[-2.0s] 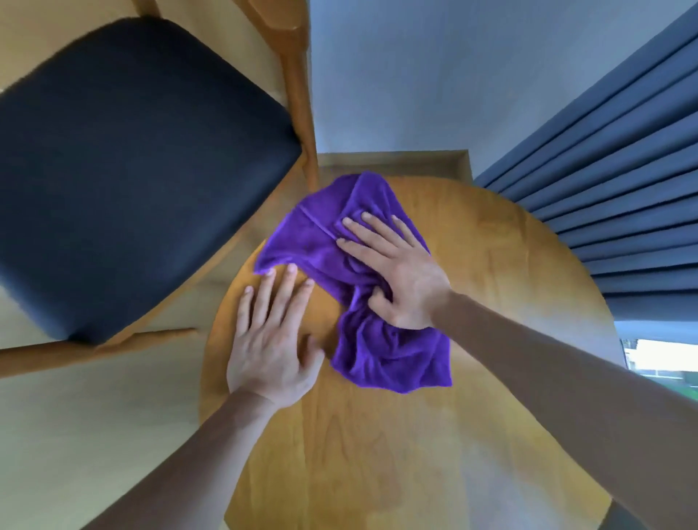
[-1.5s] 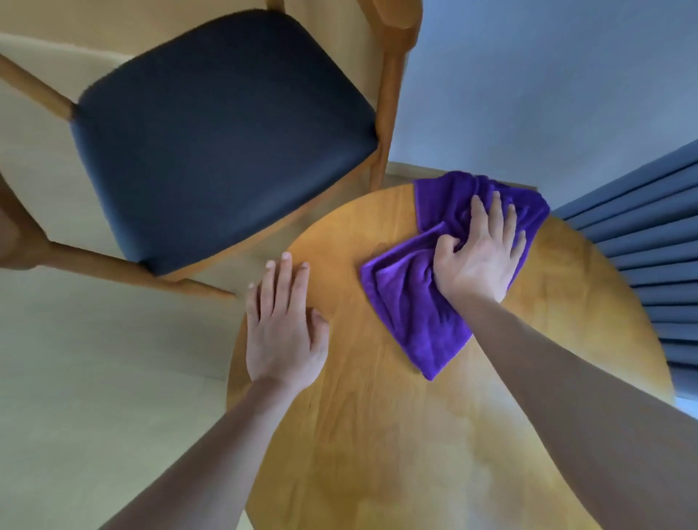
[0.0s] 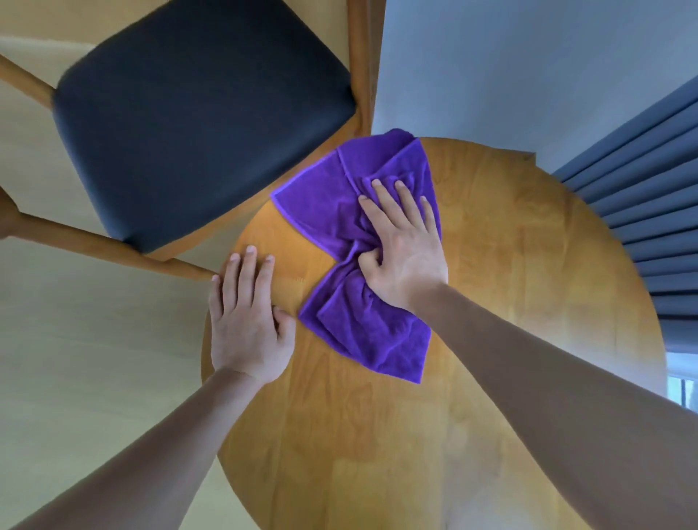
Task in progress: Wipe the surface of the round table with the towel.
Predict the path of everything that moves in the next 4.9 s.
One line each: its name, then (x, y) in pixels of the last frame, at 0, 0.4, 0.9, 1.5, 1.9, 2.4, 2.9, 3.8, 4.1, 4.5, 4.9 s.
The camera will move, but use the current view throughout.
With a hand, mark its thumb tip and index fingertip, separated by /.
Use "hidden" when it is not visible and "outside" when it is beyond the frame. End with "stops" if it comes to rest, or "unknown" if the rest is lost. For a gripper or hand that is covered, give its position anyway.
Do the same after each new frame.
purple towel: (365, 254) (463, 240) (464, 246) (503, 267) (535, 292) (534, 356) (532, 346) (540, 395) (503, 409) (527, 430) (559, 477)
left hand: (274, 309)/(262, 259) (376, 271)/(352, 216) (383, 269)/(359, 213) (387, 269)/(359, 214) (457, 326)/(492, 215) (462, 344)/(489, 220) (449, 317)/(521, 253) (457, 356)/(533, 271) (463, 373)/(533, 274) (454, 394)/(554, 341) (448, 417)/(551, 339)
right hand: (370, 247)/(367, 195) (469, 238)/(478, 191) (457, 238)/(474, 175) (507, 274)/(533, 219) (538, 295)/(559, 233) (522, 371)/(529, 303) (508, 359)/(540, 303) (543, 388)/(606, 381) (490, 427)/(528, 377) (515, 431)/(581, 429) (562, 497)/(617, 472)

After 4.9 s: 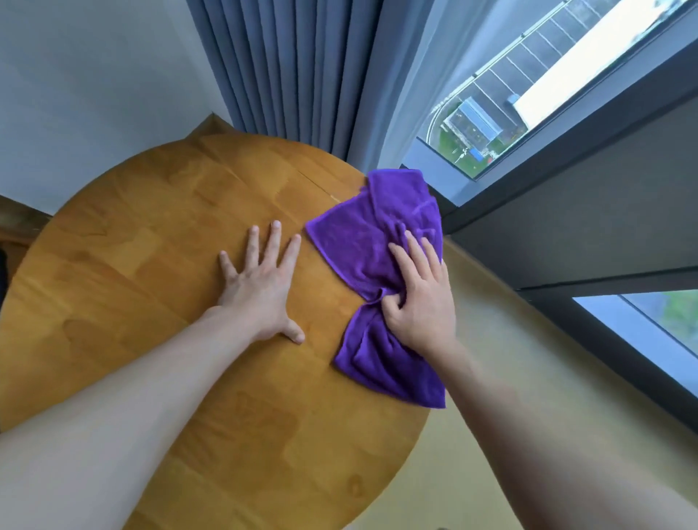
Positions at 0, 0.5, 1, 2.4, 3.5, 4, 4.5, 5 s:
purple towel: (385, 286) (366, 328) (372, 365) (363, 394) (343, 427) (269, 436) (243, 437) (219, 452)
left hand: (305, 341)/(292, 230) (310, 340)/(303, 229) (312, 352)/(339, 276) (307, 374)/(335, 266) (306, 375)/(327, 276) (162, 466)/(213, 343) (156, 468)/(206, 345) (159, 462)/(200, 345)
right hand: (395, 294)/(399, 247) (380, 344)/(358, 294) (371, 386)/(359, 331) (349, 403)/(396, 370) (332, 452)/(370, 405) (294, 483)/(283, 421) (242, 487)/(232, 419) (185, 515)/(213, 431)

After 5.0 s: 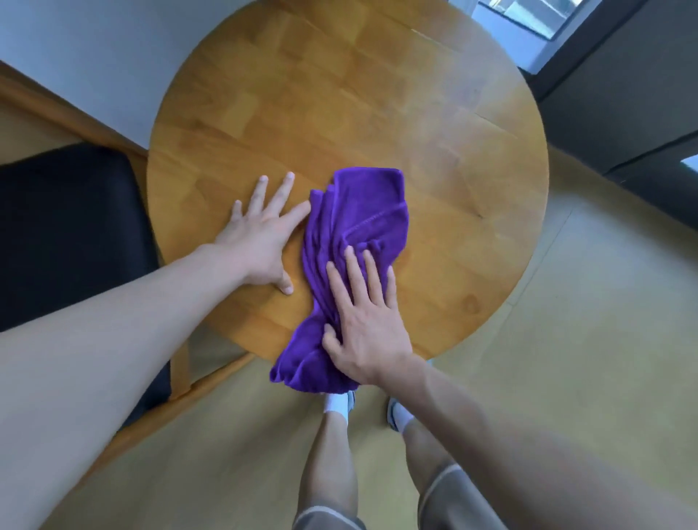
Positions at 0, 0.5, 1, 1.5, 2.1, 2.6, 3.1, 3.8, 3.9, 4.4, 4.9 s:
purple towel: (342, 278) (318, 274) (241, 237) (216, 181) (197, 135) (193, 126) (298, 41) (312, 135) (293, 163) (249, 231) (68, 365)
left hand: (292, 293)/(308, 195) (267, 276)/(226, 239) (207, 305)/(171, 271) (205, 237)/(154, 215) (194, 186)/(154, 147) (197, 170)/(168, 138) (301, 76)/(271, 32) (298, 183)/(271, 155) (285, 219)/(258, 196) (238, 283)/(223, 267) (53, 378)/(33, 364)
right hand: (324, 326)/(334, 262) (311, 365)/(317, 261) (248, 285)/(240, 216) (206, 193)/(213, 141) (192, 145)/(190, 103) (205, 138)/(175, 92) (322, 45)/outside (328, 150)/(334, 97) (311, 178)/(312, 125) (262, 253)/(255, 232) (82, 334)/(73, 321)

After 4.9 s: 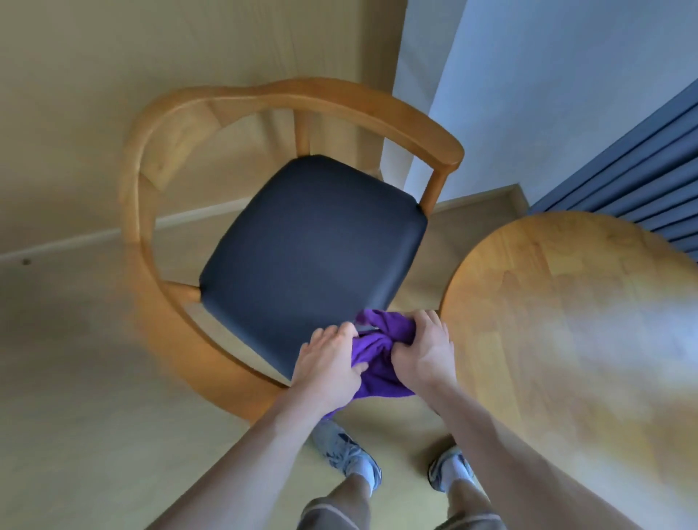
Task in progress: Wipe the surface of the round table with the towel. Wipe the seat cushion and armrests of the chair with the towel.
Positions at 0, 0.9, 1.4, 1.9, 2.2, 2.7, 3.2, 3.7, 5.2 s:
purple towel: (377, 355) (262, 250) (239, 227) (244, 234) (284, 243) (352, 220) (348, 240) (366, 218) (349, 217)
left hand: (367, 356)/(356, 334) (293, 202)/(319, 227) (269, 193)/(279, 214) (260, 201)/(267, 219) (284, 214)/(289, 227) (326, 210)/(334, 200) (339, 205)/(354, 186) (335, 206)/(354, 186) (334, 209)/(354, 187)
right hand: (402, 347)/(399, 332) (317, 202)/(293, 147) (254, 225)/(253, 177) (302, 215)/(304, 229) (313, 242)/(311, 239) (361, 216)/(392, 222) (358, 220)/(371, 225) (377, 188)/(398, 187) (360, 209)/(392, 187)

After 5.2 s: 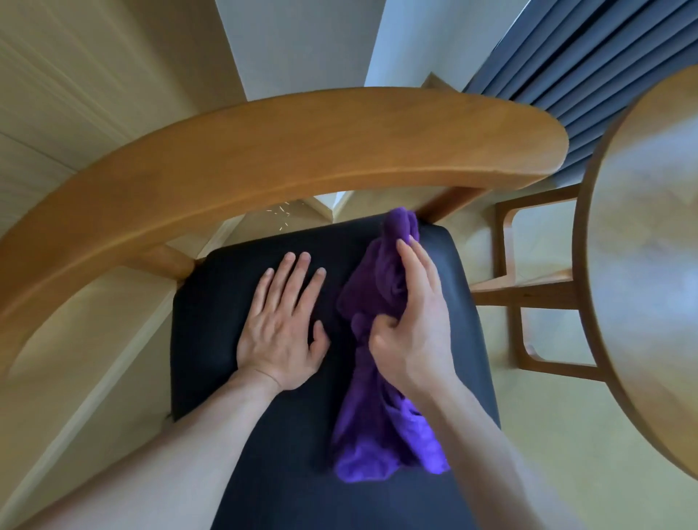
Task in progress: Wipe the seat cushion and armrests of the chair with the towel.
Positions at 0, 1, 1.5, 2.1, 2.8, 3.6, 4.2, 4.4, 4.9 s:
purple towel: (382, 350) (396, 327) (410, 337) (422, 358) (417, 361) (408, 366) (425, 340) (436, 382) (432, 364)
left hand: (316, 322)/(315, 265) (316, 320)/(315, 266) (314, 319)/(314, 263) (314, 319)/(314, 263) (315, 319)/(314, 263) (314, 319)/(314, 265) (323, 368)/(332, 380) (335, 382)/(343, 407) (364, 421)/(359, 400)
right hand: (384, 320)/(399, 241) (389, 257)/(384, 213) (435, 282)/(428, 250) (473, 344)/(462, 277) (445, 303)/(479, 259) (424, 323)/(441, 270) (450, 293)/(443, 260) (473, 379)/(462, 324) (431, 322)/(451, 276)

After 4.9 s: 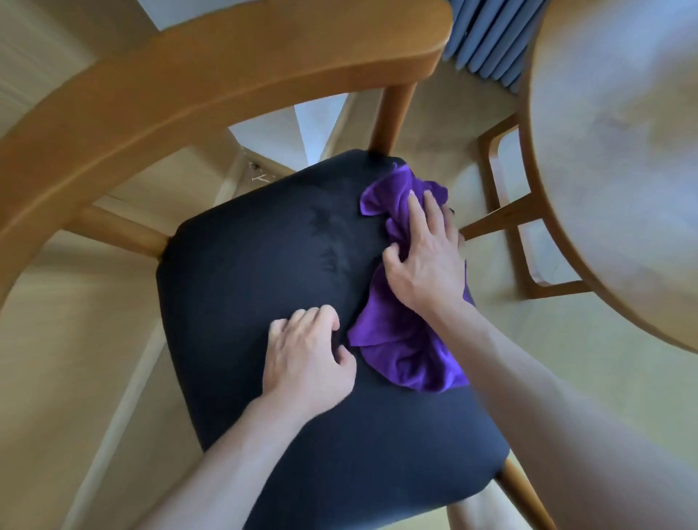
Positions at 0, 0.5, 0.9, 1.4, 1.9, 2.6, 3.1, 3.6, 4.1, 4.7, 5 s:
purple towel: (406, 290) (429, 325) (432, 355) (441, 344) (451, 353) (473, 408) (473, 382) (467, 366) (469, 455) (457, 456) (468, 394)
left hand: (345, 350)/(339, 333) (372, 411)/(333, 311) (372, 414)/(336, 311) (370, 416)/(338, 312) (364, 418)/(344, 321) (392, 446)/(347, 330) (390, 447)/(343, 331) (393, 454)/(352, 343) (398, 476)/(352, 367) stops
right hand: (397, 250)/(411, 201) (463, 264)/(452, 239) (457, 368)/(444, 324) (457, 338)/(454, 314) (465, 327)/(460, 305) (473, 379)/(473, 354) (491, 412)/(460, 343) (462, 364)/(447, 320) (490, 470)/(453, 451) (480, 471)/(457, 458) (452, 405)/(459, 390)

